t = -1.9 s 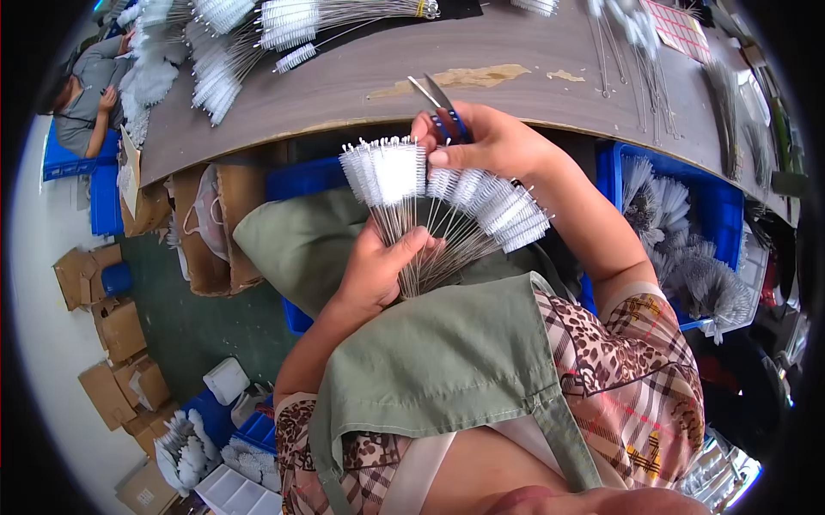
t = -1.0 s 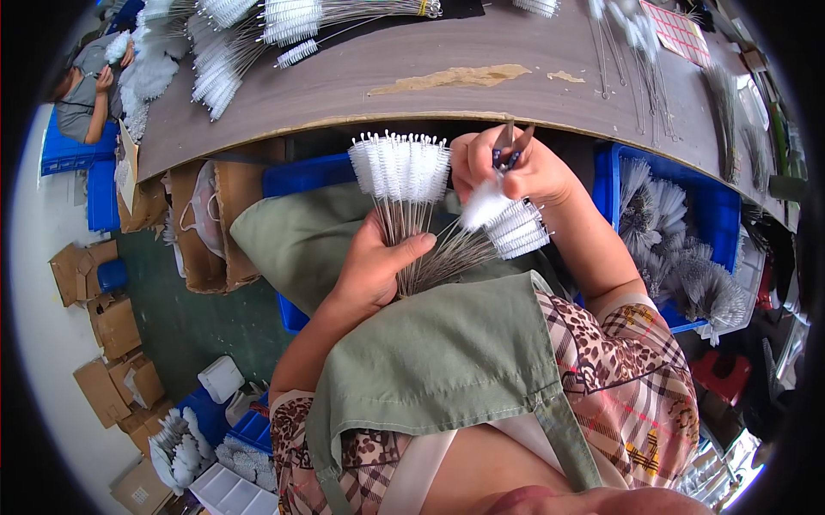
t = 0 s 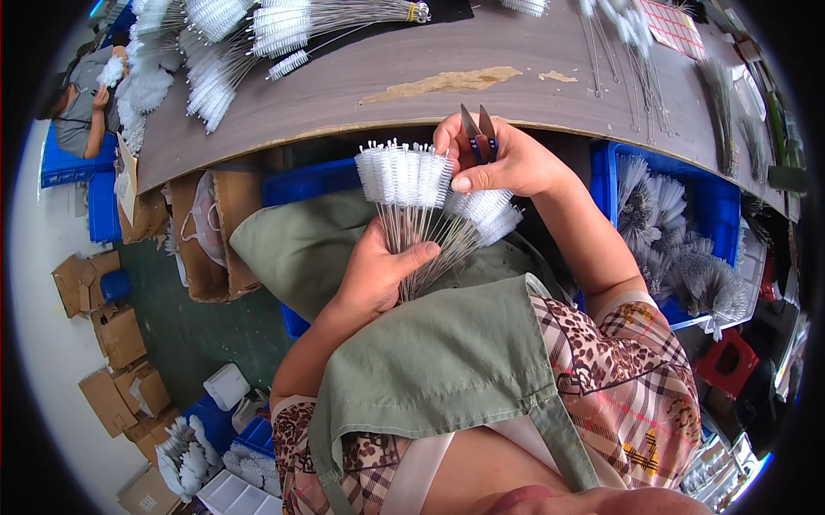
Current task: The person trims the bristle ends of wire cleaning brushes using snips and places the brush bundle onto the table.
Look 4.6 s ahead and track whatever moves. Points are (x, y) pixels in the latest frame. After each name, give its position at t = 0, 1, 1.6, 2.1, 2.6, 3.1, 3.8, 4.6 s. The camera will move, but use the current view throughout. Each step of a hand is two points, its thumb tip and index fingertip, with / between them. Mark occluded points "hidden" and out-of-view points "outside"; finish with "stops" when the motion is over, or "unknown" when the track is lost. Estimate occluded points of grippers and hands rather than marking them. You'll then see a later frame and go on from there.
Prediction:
blue-handled snips: (481, 135) (482, 98) (465, 117) (456, 116) (459, 65) (452, 255) (430, 230) (435, 226)
bundle of white wire brushes: (428, 210) (427, 213) (427, 212) (418, 219) (421, 218) (411, 210) stops
left hand: (431, 244)/(419, 213) (416, 235)/(411, 218) (409, 233)/(407, 216) (390, 239)/(387, 225) (400, 246)/(402, 226) (395, 239)/(393, 223) (395, 243)/(393, 226) (393, 246)/(392, 229)
right hand: (453, 194)/(440, 153) (461, 102)/(465, 138) (440, 172)/(437, 149) (429, 172)/(413, 145) (448, 75)/(432, 81) (442, 235)/(429, 282) (439, 232)/(438, 273) (442, 233)/(437, 273)

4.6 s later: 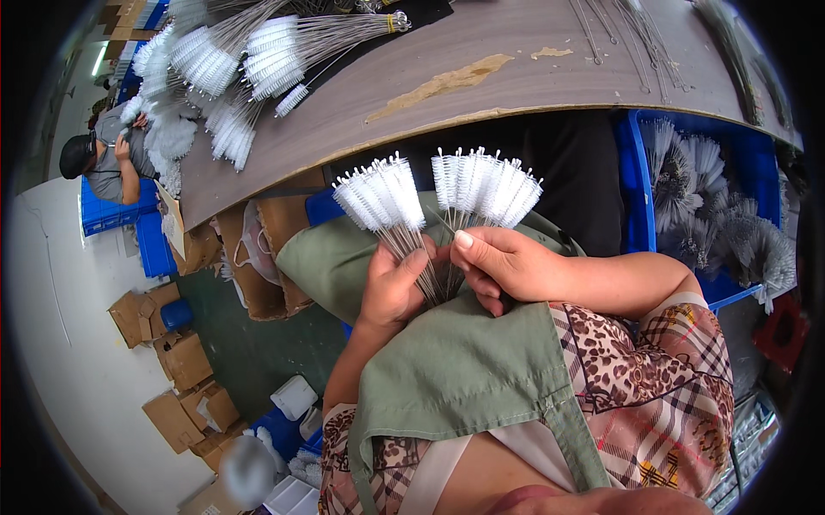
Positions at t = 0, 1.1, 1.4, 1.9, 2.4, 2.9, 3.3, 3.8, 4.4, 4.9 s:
blue-handled snips: (451, 230) (449, 126) (461, 123) (474, 134) (457, 113) (455, 123) (454, 123) (440, 109) (500, 213) (496, 214)
bundle of white wire brushes: (433, 216) (450, 222) (450, 224) (450, 223) (458, 223) (462, 224) (462, 222) (469, 221) (456, 220) (455, 222)
left hand: (419, 253)/(417, 237) (438, 243)/(435, 229) (438, 243)/(435, 232) (435, 242)/(430, 231) (436, 244)/(432, 233) (437, 242)/(432, 231) (434, 240)/(430, 232) (461, 252)/(454, 234) (457, 245)/(455, 228) (457, 246)/(454, 228)
right hand: (457, 236)/(461, 275) (444, 175)/(446, 157) (445, 173)/(473, 159) (458, 168)/(466, 170) (448, 174)/(438, 155) (446, 163)/(444, 158) (443, 169)/(448, 162) (440, 125)/(446, 136) (517, 234)/(530, 219) (507, 228)/(525, 220)

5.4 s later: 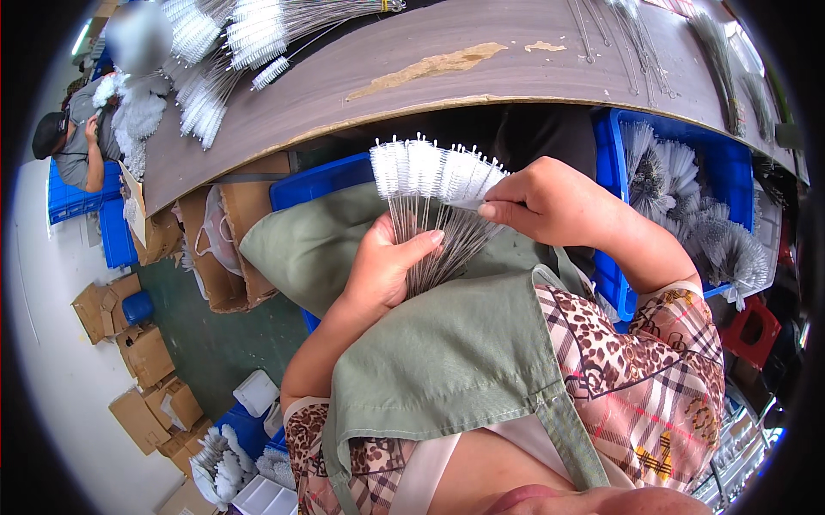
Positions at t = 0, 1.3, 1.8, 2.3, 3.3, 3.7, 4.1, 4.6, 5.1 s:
blue-handled snips: (477, 203) (462, 110) (488, 129) (486, 128) (451, 116) (458, 117) (450, 98) (430, 110) (448, 119)
bundle of white wire brushes: (433, 209) (438, 213) (441, 212) (436, 212) (437, 216) (441, 215) (452, 217) (455, 222) (461, 217)
left hand: (437, 234)/(433, 213) (421, 232)/(414, 225) (404, 222)/(406, 216) (415, 232)/(405, 219) (405, 224)/(405, 220) (406, 224)/(404, 220) (431, 234)/(420, 229) (404, 214)/(420, 218) (403, 212)/(419, 214)
right hand: (489, 214)/(498, 210) (451, 153)/(449, 161) (466, 166)/(456, 160) (463, 160)/(452, 159) (447, 162)/(444, 154) (455, 160)/(445, 154) (450, 121)/(457, 142) (425, 159)/(417, 144) (424, 149)/(453, 154)

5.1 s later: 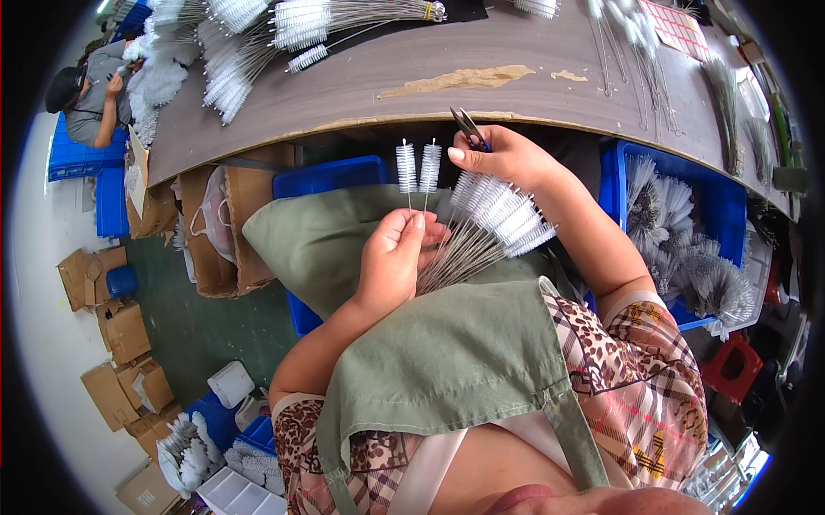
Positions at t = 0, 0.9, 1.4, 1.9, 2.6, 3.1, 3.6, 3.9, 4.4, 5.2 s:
blue-handled snips: (470, 133) hidden hidden (538, 66) (489, 158) (473, 182) (482, 170) (494, 179) (460, 208) (475, 181)
bundle of white wire brushes: (472, 227) (313, 228) (333, 311) (270, 316) hidden hidden hidden hidden hidden hidden
bundle of white wire brushes: hidden outside (403, 23) (432, 42) (409, 187) (396, 210) (387, 198) (388, 192) (399, 196) (381, 173)
left hand: (416, 216)/(430, 219) (337, 270)/(314, 242) (351, 303)/(345, 316) (283, 237)/(267, 228) (440, 214)/(427, 170) (406, 199)/(426, 179) (417, 196)/(412, 163) (403, 198)/(396, 167) (379, 200)/(366, 182) (398, 186)/(396, 153)
right hand: (445, 158)/(470, 166) (417, 29)/(429, 10) (461, 62)/(477, 52) (512, 103)/(525, 104) (453, 215)/(439, 139) (445, 228)/(429, 171) (448, 205)/(452, 194) (460, 206)/(461, 201) (470, 217)/(470, 203) (478, 170)/(472, 149)

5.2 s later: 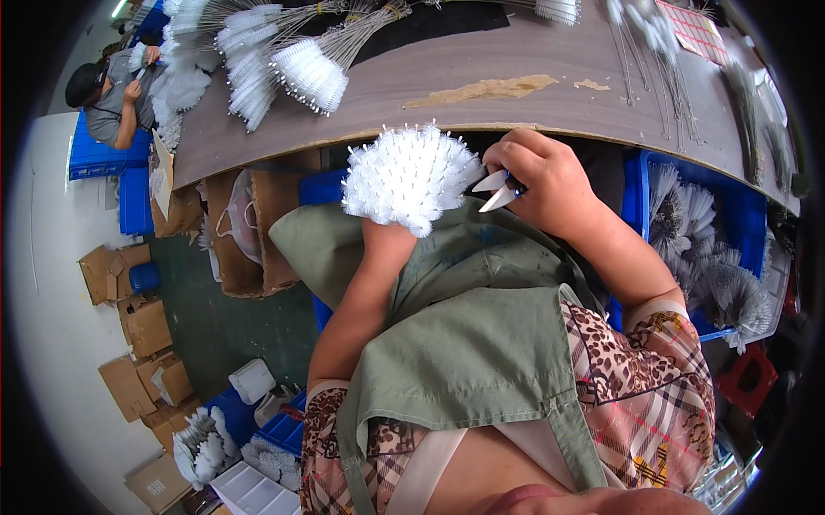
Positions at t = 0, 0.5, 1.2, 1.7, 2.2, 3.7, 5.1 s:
blue-handled snips: (500, 191) (537, 105) (501, 160) (504, 173) (504, 174) (552, 155) (540, 143)
bundle of white wire brushes: (407, 180) (397, 183) (423, 189) (426, 184) (430, 185) (430, 157) (465, 188)
left hand: (425, 193)/(422, 160) (427, 217)/(408, 188) (412, 205)/(396, 193) (402, 202)/(386, 191) (420, 211)/(400, 196) (454, 203)/(438, 164) (461, 250)/(471, 210)
right hand: (503, 179)/(498, 159) (512, 111)/(504, 125) (465, 186)/(461, 175) (464, 194)/(459, 179) (465, 188)/(460, 177) (531, 152)/(502, 147) (532, 149)/(510, 140)

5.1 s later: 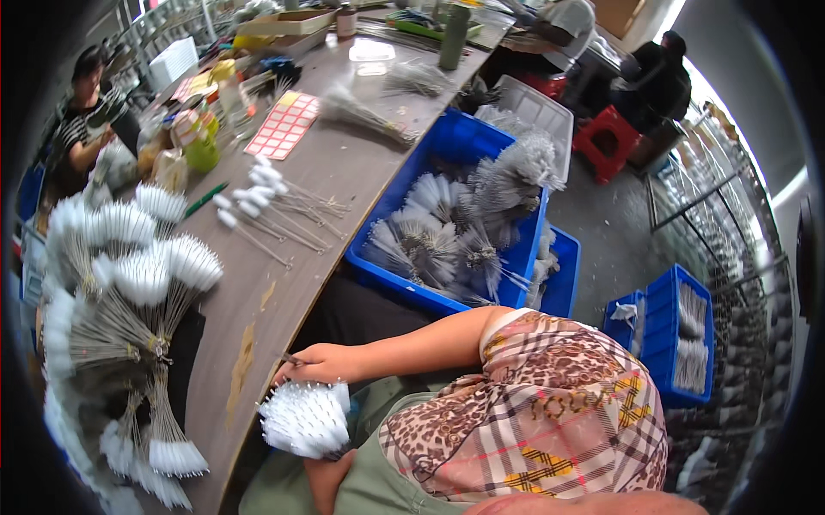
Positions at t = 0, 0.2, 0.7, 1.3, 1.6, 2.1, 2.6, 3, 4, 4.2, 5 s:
blue-handled snips: (291, 360) (273, 348) (281, 352) (293, 357) (305, 355) (308, 372) (317, 379) (318, 290) (261, 124) (237, 158) (308, 383)
bundle of white wire brushes: (307, 420) (308, 413) (327, 429) (287, 439) (285, 443) (289, 442) (292, 441) (292, 441) (281, 424) (282, 425) (289, 433)
single white wire brush: hidden hidden hidden hidden hidden hidden (307, 417) (302, 353) (274, 181) hidden hidden
left hand: (351, 448)/(326, 424) (356, 447)/(337, 421) (364, 451)/(340, 428) (329, 454)/(308, 447) (325, 456)/(297, 451) (326, 456)/(295, 454) (329, 454)/(295, 455) (329, 454)/(292, 458) (318, 438)/(278, 441) (316, 436)/(277, 441) (308, 443)/(282, 451)
right hand: (291, 373)/(281, 380) (270, 364)/(263, 367) (269, 419)/(260, 417) (282, 386)/(282, 395) (296, 391)/(292, 393) (300, 413)/(296, 408) (311, 419)/(310, 413) (298, 304)/(298, 315) (242, 148)/(252, 150) (227, 189)/(233, 177) (306, 422)/(294, 415)

